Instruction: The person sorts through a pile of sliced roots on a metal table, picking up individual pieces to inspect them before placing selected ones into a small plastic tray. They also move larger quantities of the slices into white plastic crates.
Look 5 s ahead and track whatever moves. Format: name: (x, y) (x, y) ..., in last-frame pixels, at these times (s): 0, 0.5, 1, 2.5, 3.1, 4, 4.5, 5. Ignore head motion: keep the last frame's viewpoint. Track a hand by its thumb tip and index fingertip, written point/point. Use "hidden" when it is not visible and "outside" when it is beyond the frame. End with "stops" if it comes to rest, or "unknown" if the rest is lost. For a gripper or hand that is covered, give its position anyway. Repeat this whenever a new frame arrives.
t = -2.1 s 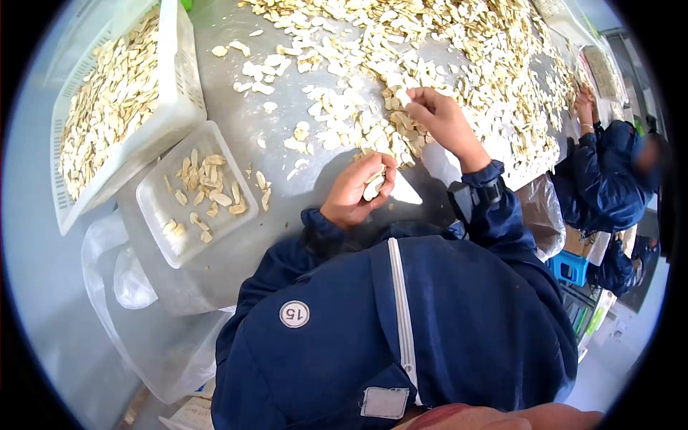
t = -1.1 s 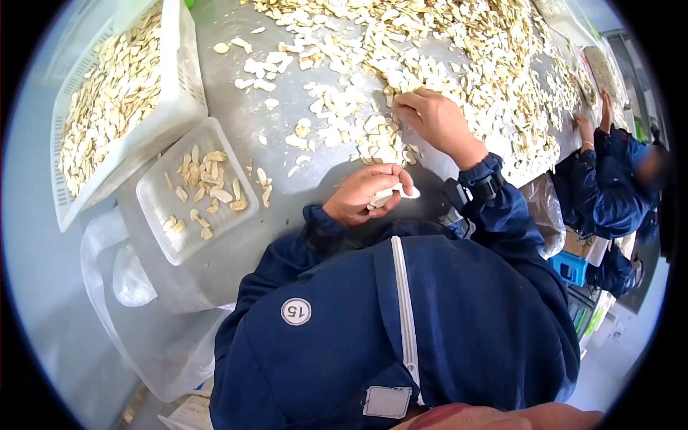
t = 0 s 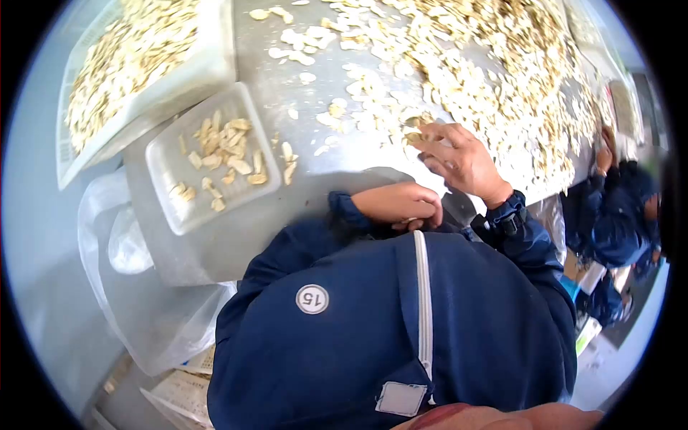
handful of pale root slices: (410, 214) (410, 217) (411, 215) (412, 212) (412, 209) (413, 186) stops
left hand: (436, 213)/(434, 227) (438, 209)/(436, 224) (439, 207)/(437, 224) (437, 203)/(438, 216) (439, 197)/(442, 210) (426, 158)/(435, 183) (426, 160)/(434, 182) (425, 157)/(435, 177)
right hand: (436, 155)/(423, 139) (443, 140)/(437, 125) (436, 143)/(433, 131) (418, 112)/(419, 105) (465, 105)/(461, 98) (432, 95)/(436, 91) (448, 153)/(445, 137) (472, 154)/(473, 142)

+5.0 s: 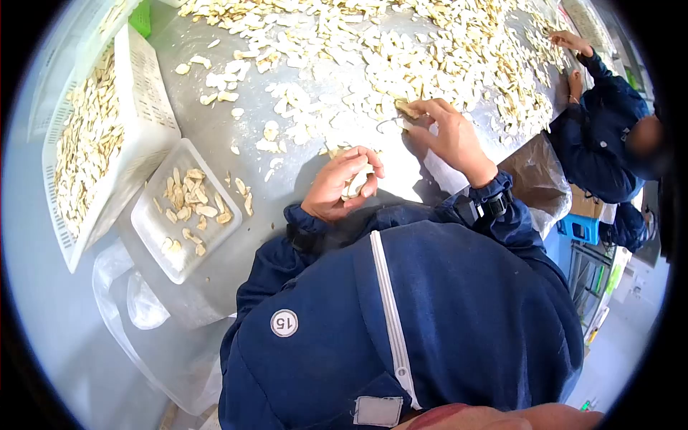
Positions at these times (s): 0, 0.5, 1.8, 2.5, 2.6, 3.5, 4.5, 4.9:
handful of pale root slices: (356, 183) (359, 183) (361, 184) (360, 183) (360, 183) (366, 198) (365, 181) (362, 174)
left hand: (362, 150)/(379, 165) (365, 154)/(381, 171) (369, 156)/(382, 173) (366, 154)/(380, 169) (367, 156)/(380, 171) (374, 182)/(380, 193) (369, 155)/(382, 163) (354, 142)/(378, 154)
right hand: (416, 128)/(415, 114) (397, 134)/(399, 126) (438, 140)/(430, 130) (430, 130)/(419, 119) (453, 124)/(445, 111) (388, 154)/(374, 142) (436, 112)/(434, 104) (419, 136)/(410, 115)

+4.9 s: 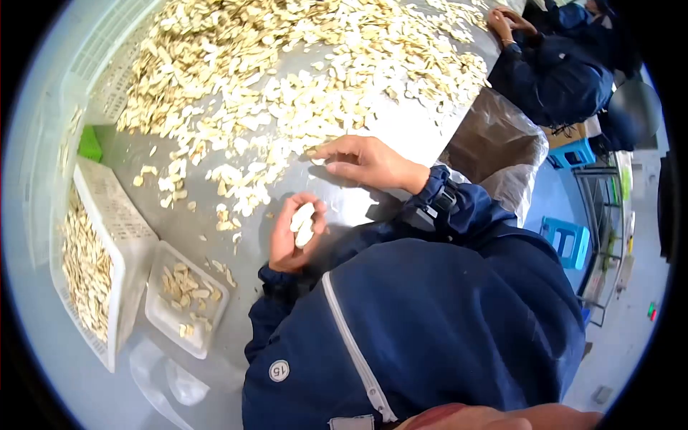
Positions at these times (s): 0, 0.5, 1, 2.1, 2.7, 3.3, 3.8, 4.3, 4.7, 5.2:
handful of pale root slices: (303, 224) (312, 222) (316, 222) (319, 220) (318, 219) (314, 206) stops
left hand: (286, 199)/(311, 200) (302, 202)/(317, 200) (311, 198)/(324, 198) (314, 198)/(329, 199) (314, 198)/(329, 200) (309, 183)/(321, 182) (308, 183)/(325, 182) (314, 184)/(328, 181) (310, 183)/(325, 183) (308, 186)/(315, 180)
right hand: (336, 170)/(320, 154) (408, 132)/(400, 123) (458, 98)/(450, 87) (402, 75)/(403, 71) (347, 69)/(339, 62) (355, 80)/(344, 75) (334, 101)/(335, 98) (339, 104)/(333, 97) (323, 93)/(327, 89) (344, 125)/(343, 114)

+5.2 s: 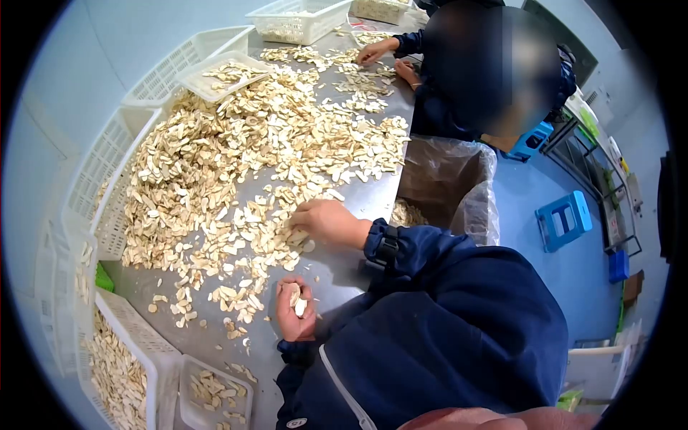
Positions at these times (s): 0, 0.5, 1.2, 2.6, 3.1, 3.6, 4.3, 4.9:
handful of pale root slices: (298, 301) (282, 292) (276, 294) (285, 299) (283, 297) (292, 299) stops
left hand: (286, 286)/(289, 280) (291, 286)/(290, 279) (277, 286)/(279, 283) (261, 288)/(275, 281) (262, 289)/(275, 278) (278, 286)/(285, 279) (283, 285)/(290, 280) (264, 284)/(288, 272)
right hand: (296, 232)/(293, 223) (295, 268)/(297, 272) (302, 266)/(303, 264) (246, 249)/(247, 243) (290, 219)/(275, 216) (276, 231)/(262, 223) (247, 226)/(231, 229) (271, 254)/(268, 252)

